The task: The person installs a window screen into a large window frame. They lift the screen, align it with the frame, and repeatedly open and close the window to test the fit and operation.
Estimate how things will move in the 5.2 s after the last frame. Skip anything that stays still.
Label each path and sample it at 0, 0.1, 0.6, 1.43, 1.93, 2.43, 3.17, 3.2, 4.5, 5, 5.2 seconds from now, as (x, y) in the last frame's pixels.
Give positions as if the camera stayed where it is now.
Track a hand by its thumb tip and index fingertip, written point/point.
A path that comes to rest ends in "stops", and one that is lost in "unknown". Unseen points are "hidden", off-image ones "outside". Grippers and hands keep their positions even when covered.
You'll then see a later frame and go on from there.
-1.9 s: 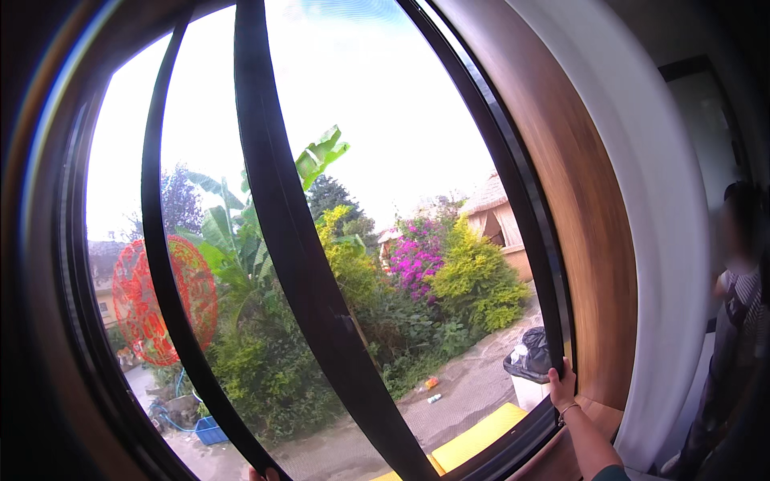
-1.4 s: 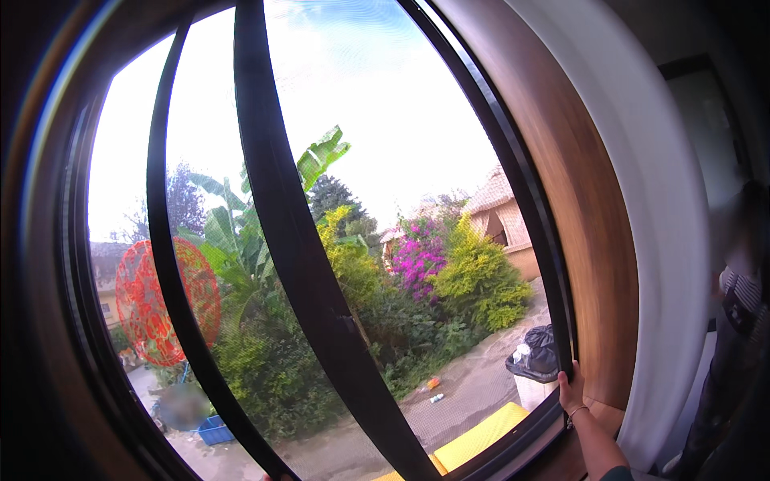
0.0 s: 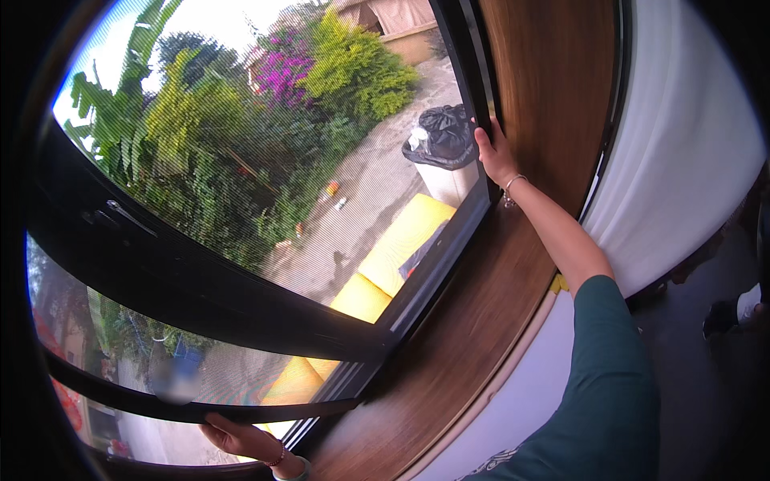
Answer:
black-framed mesh window screen: (180, 132) (197, 141) (234, 162) (247, 212) (261, 206) (281, 193) (243, 238) (241, 247) (285, 148) (307, 180) (302, 178)
left hand: (203, 412)/(201, 402) (198, 414)/(197, 404) (176, 423)/(178, 419) (173, 418)/(170, 418) (168, 423)/(175, 420) (162, 417)/(164, 418) (178, 418)/(174, 419) (183, 415)/(177, 417) (355, 393)/(362, 386) (354, 392)/(360, 384) (354, 395)/(369, 391)
right hand: (479, 128)/(482, 124) (485, 120)/(487, 118) (463, 121)/(469, 124) (479, 118)/(480, 128) (469, 118)/(476, 108) (468, 114)/(471, 118) (468, 138)/(482, 135) (474, 133)/(482, 133) (499, 95)/(484, 100) (519, 85)/(491, 92) (515, 82)/(487, 88)

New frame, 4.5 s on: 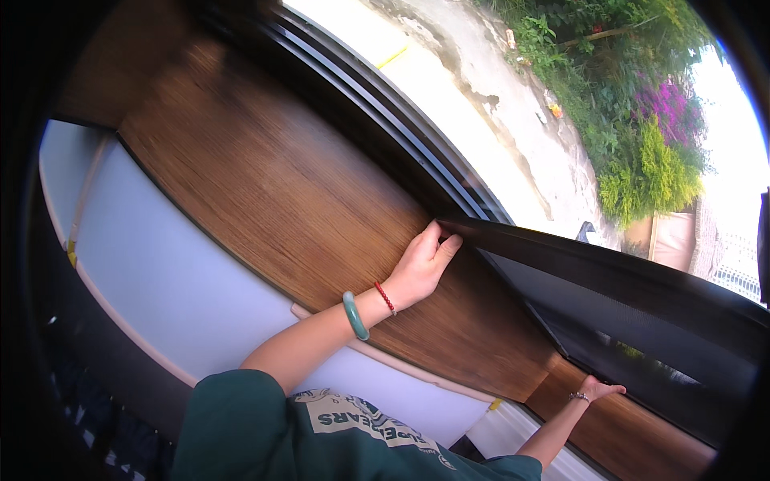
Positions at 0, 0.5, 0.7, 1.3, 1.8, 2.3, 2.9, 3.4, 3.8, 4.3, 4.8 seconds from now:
black-framed mesh window screen: (704, 331) (687, 355) (689, 351) (703, 358) (704, 350) (698, 339) (679, 279) (685, 260) (714, 223) (720, 217) (740, 172)
left hand: (459, 237)/(456, 235) (466, 242)/(467, 240) (464, 243)/(459, 258) (465, 234)/(455, 273) (467, 236)/(455, 265) (456, 226)/(459, 256) outside outside (449, 115)/(431, 61) (482, 179)/(486, 162) (543, 218)/(527, 142)
right hand: (626, 392)/(622, 367) (623, 406)/(625, 376) (625, 403)/(627, 374) (629, 396)/(629, 375) (625, 397)/(624, 371) (616, 382)/(614, 364) (614, 371)/(605, 356) (603, 366)/(597, 354) stops

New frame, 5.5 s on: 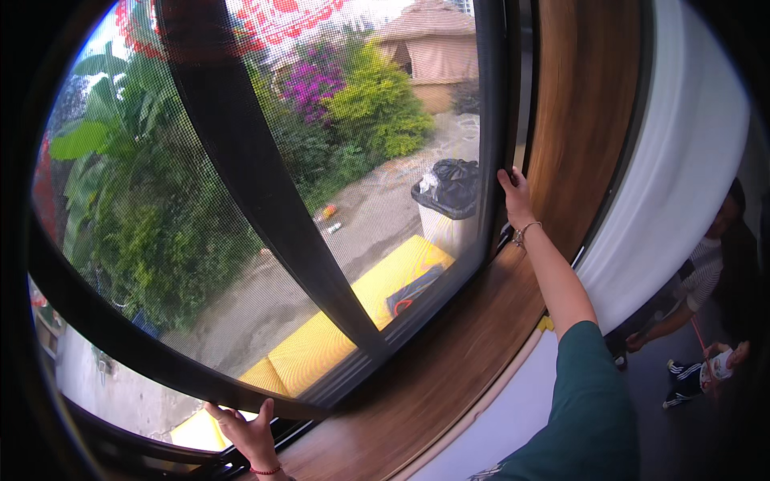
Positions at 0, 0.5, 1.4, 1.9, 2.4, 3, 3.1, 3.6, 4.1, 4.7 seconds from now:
black-framed mesh window screen: (235, 78) (259, 62) (222, 11) (230, 1) (75, 124) (75, 139) (78, 137) (53, 160) (56, 218) (92, 244)
left hand: (266, 398)/(213, 391) (292, 383)/(241, 372) (224, 366)/(195, 357) (217, 360)/(199, 356) (148, 423)/(143, 428) (145, 424)/(143, 433) (148, 422)/(146, 432) (139, 430)/(137, 435) (125, 441)/(122, 442) (101, 433)/(102, 437)
right hand: (504, 169)/(505, 172) (511, 166)/(510, 166) (501, 155)/(518, 135) (486, 161)/(504, 137) (376, 253)/(397, 204) (360, 261)/(378, 211) (364, 258)/(381, 209) (332, 287)/(345, 236) (313, 305)/(325, 251) (297, 266)/(331, 220)

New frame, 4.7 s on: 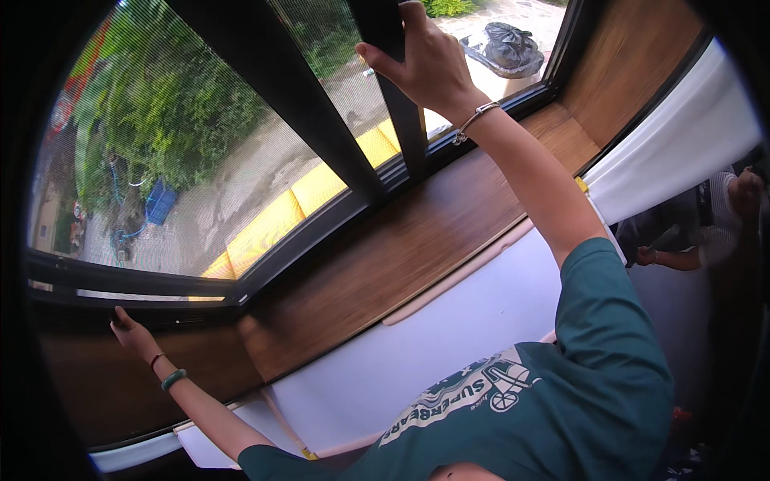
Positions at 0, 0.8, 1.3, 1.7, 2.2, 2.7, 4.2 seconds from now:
black-framed mesh window screen: (132, 60) (122, 78) hidden hidden hidden hidden hidden
left hand: (116, 302)/(117, 309) (114, 310)/(117, 321) (117, 294)/(112, 299) (122, 270)/(119, 277) (112, 283)/(110, 293) (108, 286)/(106, 295) (114, 270)/(111, 280)
right hand: (380, 36)/(417, 7) (367, 44)/outside outside outside unknown

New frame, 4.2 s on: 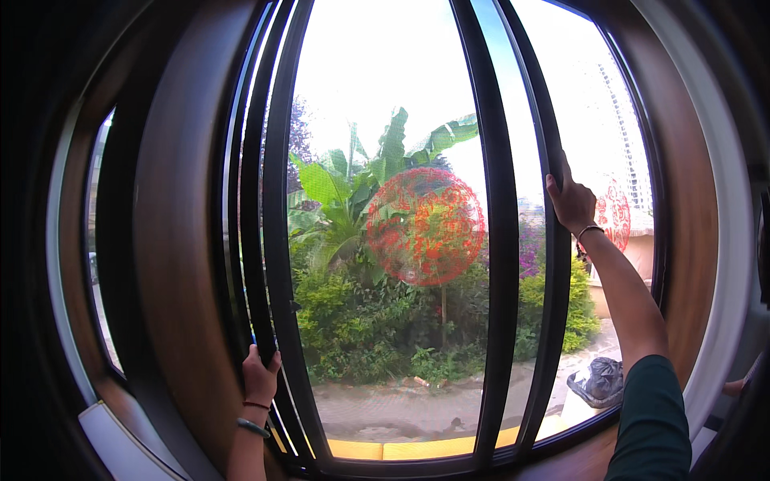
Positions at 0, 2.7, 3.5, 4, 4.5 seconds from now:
black-framed mesh window screen: (403, 216) (400, 348) (383, 317) (443, 226) (417, 212)
left hand: (273, 354)/(261, 353) (234, 343)/(219, 348) (223, 340)/(209, 340) (277, 341)/(265, 338) (254, 324)/(260, 333)

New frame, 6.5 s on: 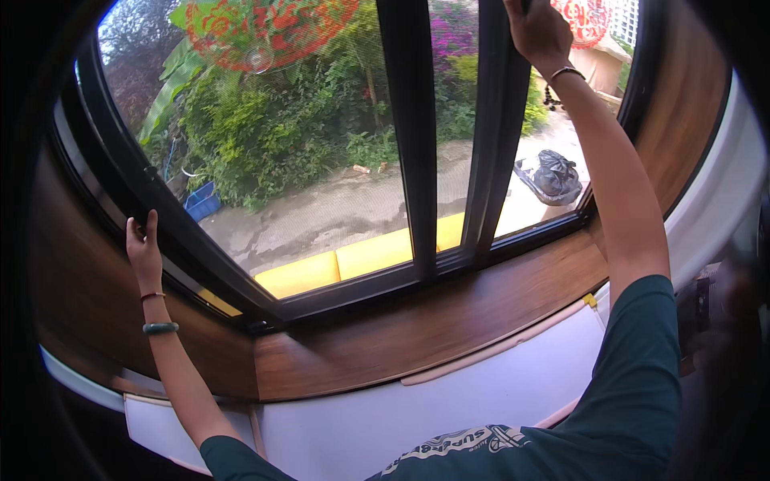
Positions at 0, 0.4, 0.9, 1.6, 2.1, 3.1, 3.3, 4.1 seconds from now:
black-framed mesh window screen: (283, 30) (265, 33) (278, 36) (296, 12) (245, 1) (252, 1) (233, 1) (214, 19)
sliding glass pane with red paper-cut and latch: (274, 18) (269, 16) outside outside stops
left hand: (146, 213)/(144, 221) (148, 239)/(153, 226) (156, 227)/(169, 226) (140, 245)/(127, 244) (154, 248)/(152, 251) (180, 228)/(172, 234) (164, 234)/(158, 240) (159, 255)/(142, 260)
right hand: outside/(551, 3) (528, 11)/(523, 21) (543, 38)/(531, 39) (467, 45)/(495, 46) (482, 51)/(505, 49) (495, 3)/outside (476, 5)/outside (441, 2)/outside

